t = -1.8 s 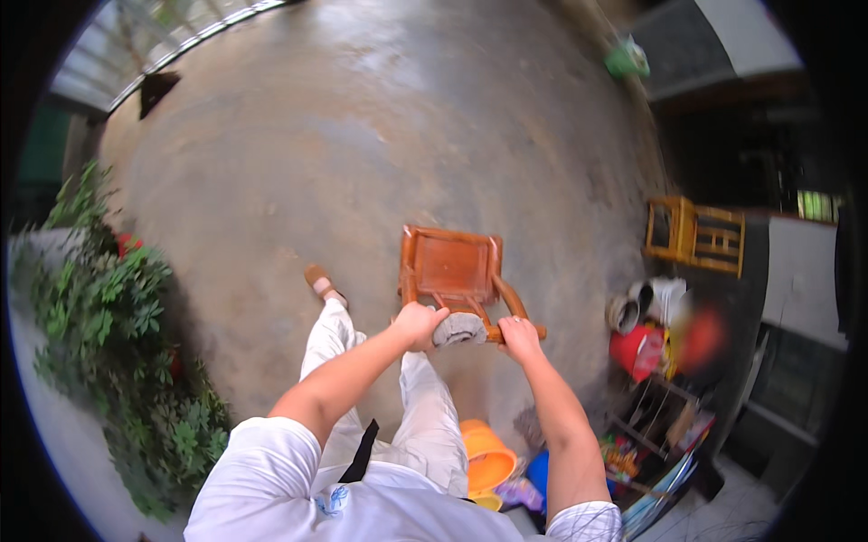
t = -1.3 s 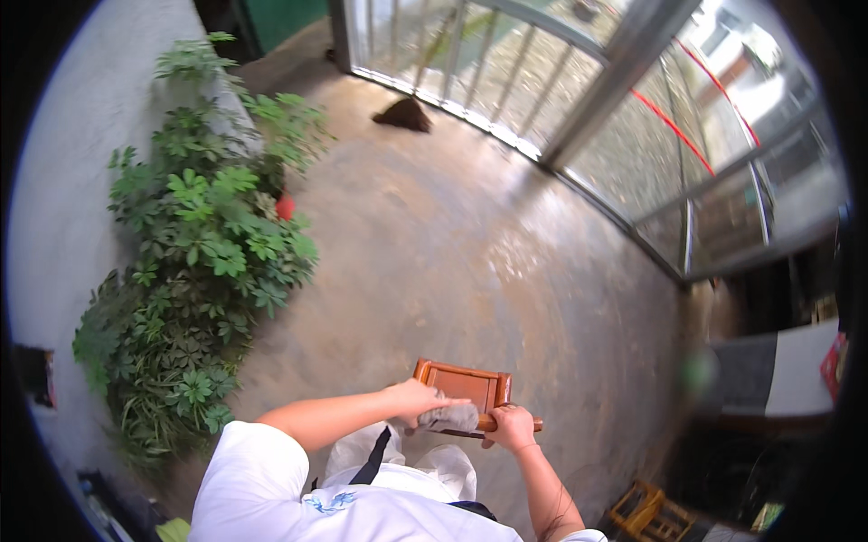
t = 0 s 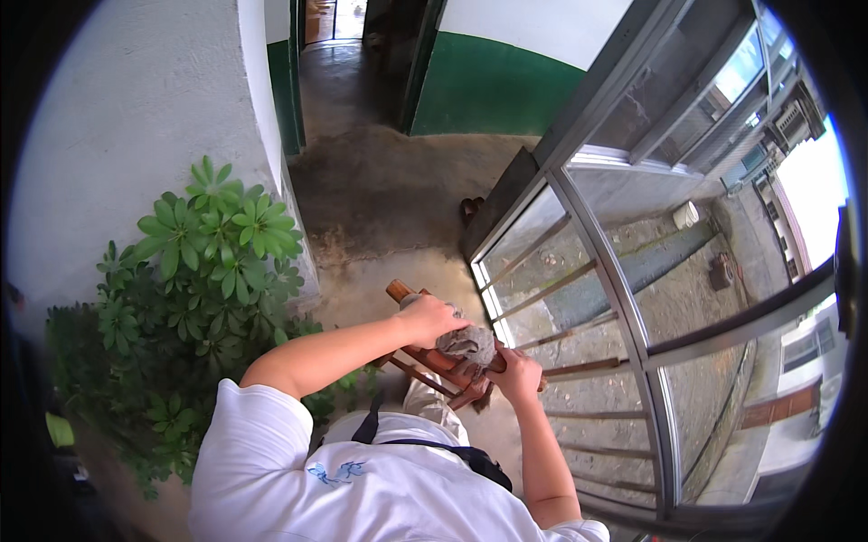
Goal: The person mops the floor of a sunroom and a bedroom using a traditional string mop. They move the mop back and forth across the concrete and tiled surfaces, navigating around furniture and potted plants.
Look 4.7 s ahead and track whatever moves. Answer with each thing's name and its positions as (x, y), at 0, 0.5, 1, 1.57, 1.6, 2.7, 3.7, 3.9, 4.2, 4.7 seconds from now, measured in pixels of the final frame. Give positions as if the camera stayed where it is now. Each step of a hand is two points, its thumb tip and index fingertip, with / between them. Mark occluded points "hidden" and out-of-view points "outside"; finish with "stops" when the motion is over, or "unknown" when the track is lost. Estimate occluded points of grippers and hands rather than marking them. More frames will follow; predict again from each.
small reddish-brown wooden chair: (437, 366) (413, 222) (393, 127) (368, 84) (367, 83) (390, 68) (413, 83) (416, 83) (416, 83) hidden
grey cleaning rag: (468, 343) (428, 165) (398, 78) (370, 47) (369, 46) (396, 52) (413, 73) (403, 64) (401, 50) (399, 68)
left hand: (440, 338)/(468, 326) (407, 168)/(425, 156) (385, 81)/(394, 73) (361, 50)/(365, 45) (360, 50)/(364, 45) (386, 52)/(393, 50) (407, 74)/(410, 72) (400, 63)/(402, 63) (395, 52)/(406, 52) (395, 61)/(398, 63)
right hand: (489, 375)/(497, 352) (456, 185)/(453, 170) (420, 94)/(417, 85) (386, 55)/(383, 50) (385, 54)/(382, 49) (406, 58)/(405, 56) (429, 73)/(430, 73) (413, 56)/(423, 57) (403, 45)/(411, 53) (395, 73)/(407, 74)

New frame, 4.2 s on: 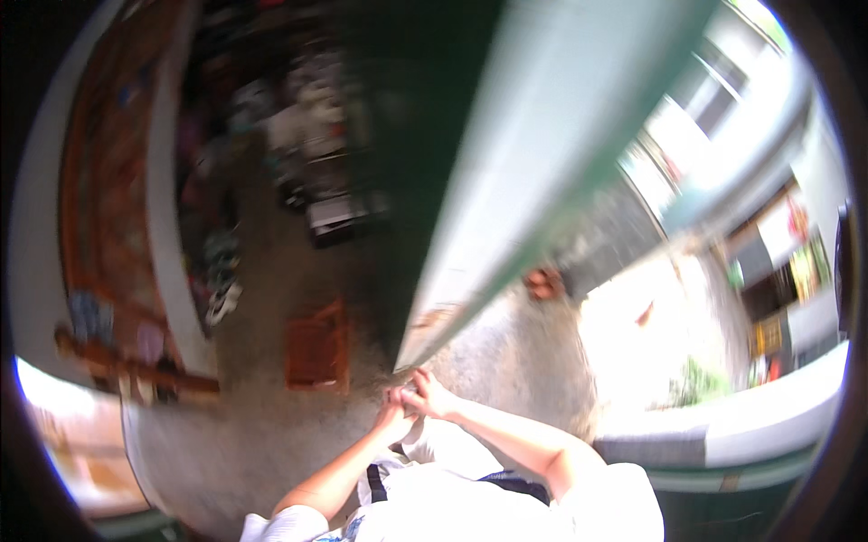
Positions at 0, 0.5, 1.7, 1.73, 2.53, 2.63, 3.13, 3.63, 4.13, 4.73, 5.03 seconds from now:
grey cleaning rag: (408, 398) (661, 369) (752, 308) (753, 307) (772, 337) (773, 335) (783, 352) (791, 378) (792, 377) (797, 398) (800, 399)
left hand: (419, 413)/(403, 386) (634, 383)/(638, 377) (737, 314)/(736, 311) (738, 311)/(737, 308) (760, 344)/(763, 345) (763, 341)/(764, 342) (774, 357)/(772, 359) (782, 386)/(782, 387) (785, 381)/(782, 381) (788, 403)/(788, 405) (791, 403)/(792, 404)
right hand: (403, 397)/(409, 372) (637, 378)/(620, 364) (737, 312)/(732, 318) (738, 309)/(734, 315) (761, 350)/(759, 354) (761, 347)/(760, 349) (775, 364)/(772, 364) (783, 390)/(782, 392) (785, 382)/(785, 382) (789, 408)/(789, 407) (793, 407)/(793, 406)

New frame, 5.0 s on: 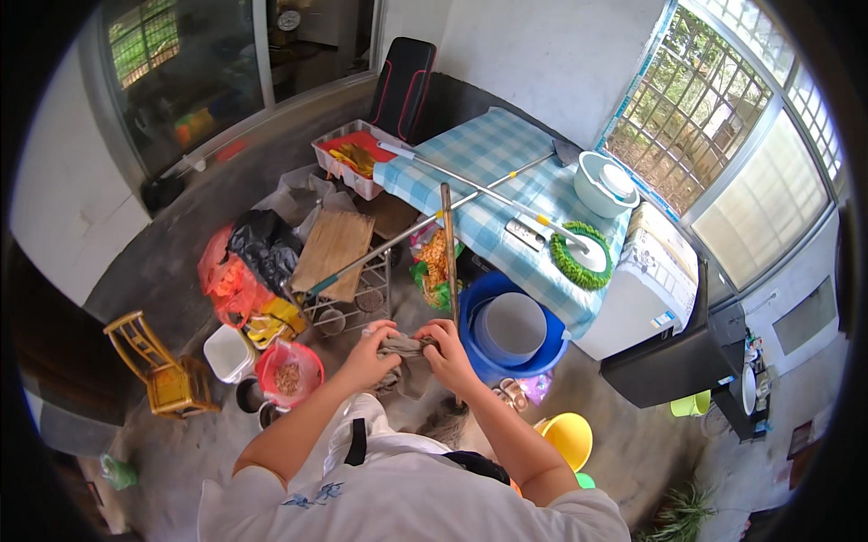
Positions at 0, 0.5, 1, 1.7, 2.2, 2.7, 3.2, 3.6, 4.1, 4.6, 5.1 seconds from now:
grey cleaning rag: (404, 348) (413, 197) (462, 161) (499, 196) (481, 233) stops
string mop with wooden handle: (452, 291) (451, 278) (428, 275) (468, 384) (428, 402) (395, 480) (357, 532) outside (300, 528) (342, 478) (355, 457)
left hand: (397, 357)/(397, 337) (399, 215)/(401, 204) (448, 174)/(451, 164) (482, 228)/(492, 216) (441, 371)/(478, 366) (397, 510)/(399, 514) outside outside outside (317, 502)/(318, 504) (334, 479)/(337, 480)
right hand: (430, 344)/(422, 335) (447, 241)/(463, 231) (444, 224)/(457, 214) (494, 299)/(507, 293) (433, 368)/(448, 364) outside outside outside outside outside (295, 524)/(307, 529)

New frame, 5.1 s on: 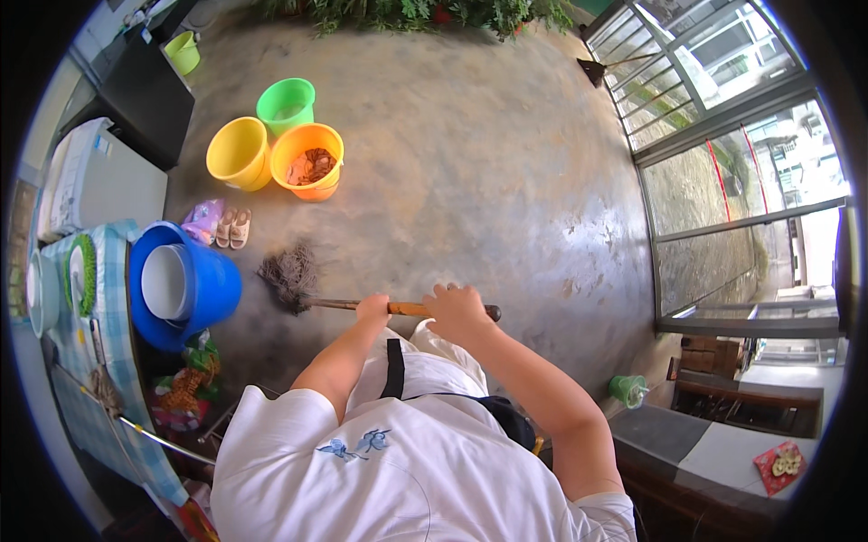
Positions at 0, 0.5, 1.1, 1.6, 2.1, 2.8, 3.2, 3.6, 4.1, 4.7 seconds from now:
string mop with wooden handle: (369, 306) (423, 277) (496, 249) (567, 203) (619, 197) (629, 196) (597, 161) (552, 150) (584, 151) (610, 108)
left hand: (386, 313)/(386, 309) (432, 281)/(433, 282) (479, 249)/(475, 255) (550, 208)/(550, 216) (617, 225)/(611, 229) (631, 229)/(627, 231) (594, 186)/(591, 186) (547, 176)/(544, 176) (566, 169)/(565, 171) (602, 126)/(602, 128)
right hand: (438, 316)/(434, 302) (508, 286)/(488, 271) (571, 265)/(558, 253) (624, 218)/(613, 210) (666, 249)/(662, 238) (682, 244)/(674, 229) (655, 195)/(644, 183) (622, 174)/(607, 162) (640, 150)/(627, 145) (660, 124)/(649, 117)

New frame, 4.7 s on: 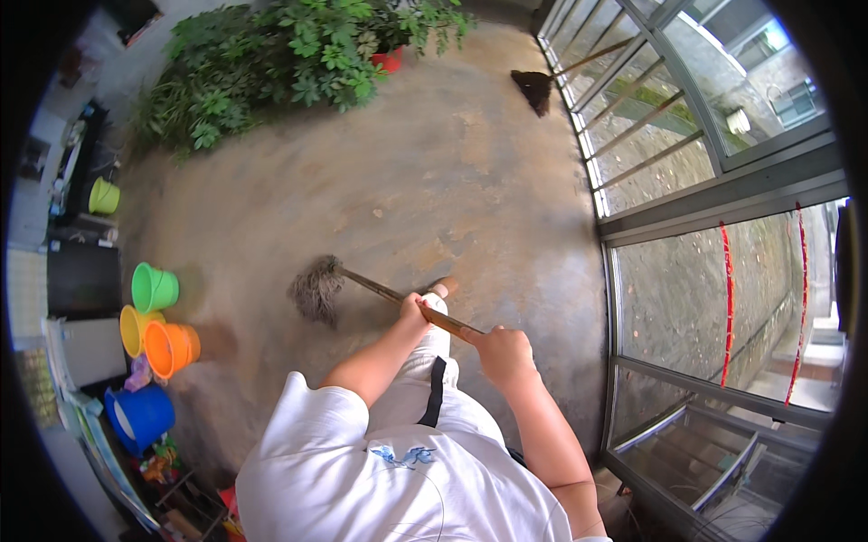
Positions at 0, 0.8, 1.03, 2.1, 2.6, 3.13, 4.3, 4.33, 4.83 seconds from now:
string mop with wooden handle: (391, 294) (532, 224) (548, 261) (481, 263) (388, 187) (427, 277) (500, 525) (500, 528) (506, 520)
left hand: (420, 296)/(418, 301) (529, 261)/(521, 267) (535, 296)/(525, 299) (460, 301)/(459, 299) (387, 221)/(385, 220) (428, 287)/(423, 291) (463, 523)/(459, 516) (463, 524)/(460, 519) (479, 504)/(476, 502)
right hand: (491, 349)/(465, 327) (526, 325)/(543, 303) (510, 354)/(532, 341) (446, 382)/(472, 350) (403, 265)/(411, 235) (446, 384)/(445, 354) outside outside outside

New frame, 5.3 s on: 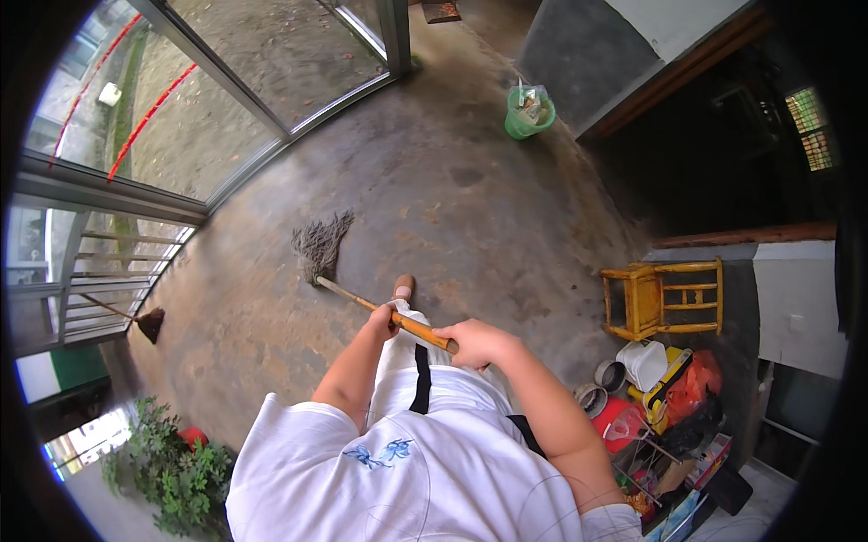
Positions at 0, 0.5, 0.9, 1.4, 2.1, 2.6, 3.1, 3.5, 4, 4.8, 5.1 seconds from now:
string mop with wooden handle: (368, 305) (432, 287) (511, 250) (569, 276) (446, 344) (274, 376) (220, 435) (232, 452) (182, 411) (108, 328) (91, 306)
left hand: (397, 304)/(399, 305) (449, 280)/(450, 283) (521, 272)/(520, 277) (558, 304)/(551, 308) (459, 351)/(455, 354) (318, 367)/(317, 372) (250, 413)/(254, 414) (256, 426)/(259, 428) (207, 389)/(208, 394) (127, 324)/(126, 325) (106, 300)/(108, 300)
right hand: (462, 359)/(437, 330) (540, 325)/(515, 308) (596, 346)/(586, 313) (552, 376)/(577, 351) (454, 467)/(473, 434) (324, 461)/(311, 433) (231, 464)/(224, 453) (214, 443)/(214, 442) (134, 383)/(135, 382) (83, 317)/(80, 314) (68, 296)/(65, 291)

